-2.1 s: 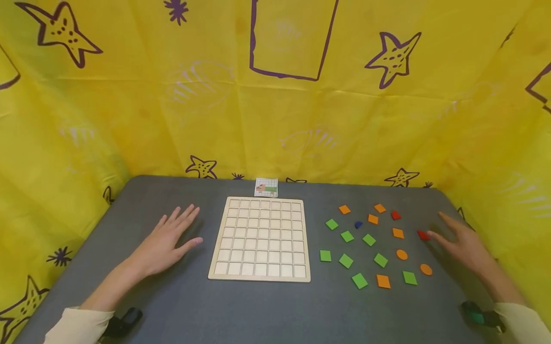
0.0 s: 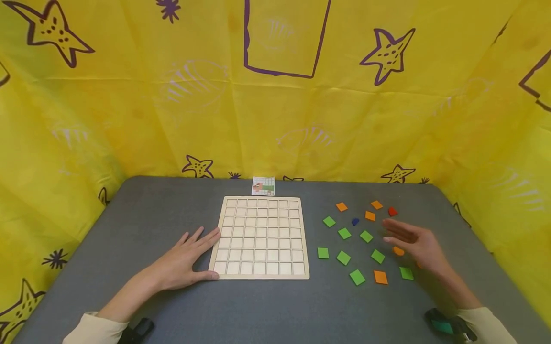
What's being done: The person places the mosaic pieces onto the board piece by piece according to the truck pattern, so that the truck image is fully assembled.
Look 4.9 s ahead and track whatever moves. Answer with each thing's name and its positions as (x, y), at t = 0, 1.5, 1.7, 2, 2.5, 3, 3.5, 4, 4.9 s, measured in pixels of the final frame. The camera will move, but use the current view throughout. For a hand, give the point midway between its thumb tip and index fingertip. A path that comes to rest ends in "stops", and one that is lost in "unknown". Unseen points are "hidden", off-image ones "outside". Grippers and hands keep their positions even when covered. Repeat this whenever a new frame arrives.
green square tile: (356, 277) (356, 277) (356, 277) (356, 278) (354, 271) (347, 253) (334, 244) (322, 237) (302, 230)
right hand: (385, 232) (354, 271) (354, 278) (353, 282) (351, 272) (347, 255) (332, 248) (320, 239) (298, 231)

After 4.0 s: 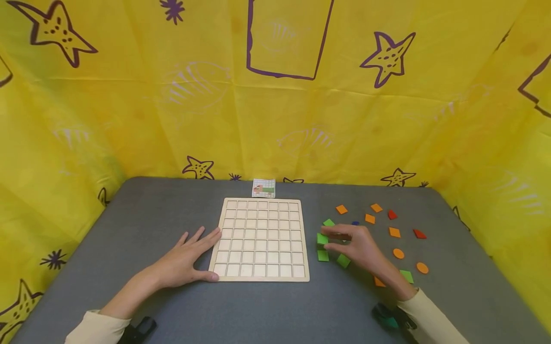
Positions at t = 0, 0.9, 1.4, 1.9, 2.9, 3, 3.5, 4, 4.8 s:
green square tile: (322, 239) (302, 233) (296, 233) stops
right hand: (321, 241) (299, 233) (292, 234) (291, 235) (293, 234) (296, 233) (309, 233) (328, 241) (339, 259)

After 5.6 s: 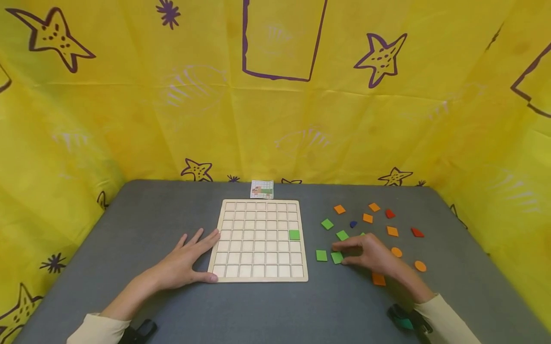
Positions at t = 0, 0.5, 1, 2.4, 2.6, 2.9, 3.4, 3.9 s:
green square tile: (337, 257) (337, 256) (326, 244) (296, 245) stops
right hand: (335, 260) (335, 258) (324, 245) (292, 245) stops

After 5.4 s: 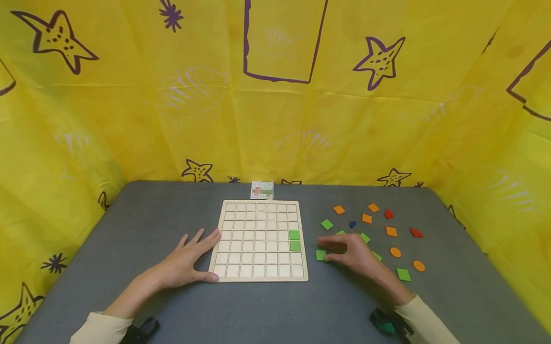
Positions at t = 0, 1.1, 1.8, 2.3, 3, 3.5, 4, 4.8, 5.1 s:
green square tile: (320, 255) (320, 251) (304, 240) (293, 233) (285, 235) stops
right hand: (318, 252) (317, 253) (301, 240) (289, 234) (281, 235) (280, 236) (280, 235) (303, 231) (314, 232)

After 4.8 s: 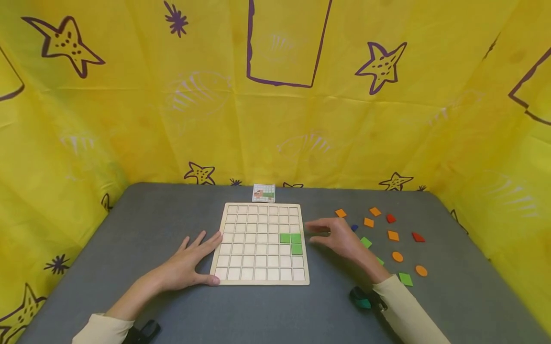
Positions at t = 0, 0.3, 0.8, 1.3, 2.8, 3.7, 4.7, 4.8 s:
green square tile: hidden hidden hidden (343, 240) (317, 238) (296, 244) (285, 248) (285, 248)
right hand: (305, 235) (316, 236) (333, 237) (340, 241) (315, 239) (293, 246) (282, 250) (282, 251)

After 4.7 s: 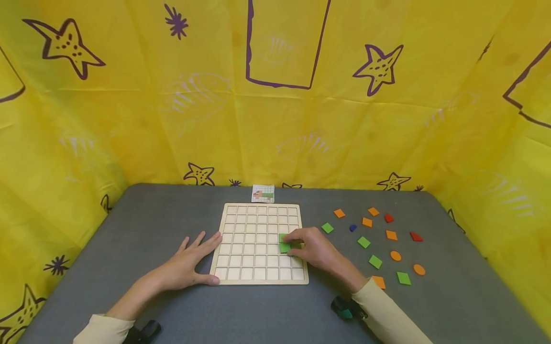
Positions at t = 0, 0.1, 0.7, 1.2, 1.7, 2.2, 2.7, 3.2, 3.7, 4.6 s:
green square tile: (327, 228) (327, 228) (327, 228) (327, 228) (327, 228) (327, 228) (327, 228) (326, 228) (326, 228) (314, 225)
right hand: (281, 250) (281, 250) (281, 251) (281, 251) (289, 246) (306, 236) (326, 225) (326, 226) (324, 229) (312, 226)

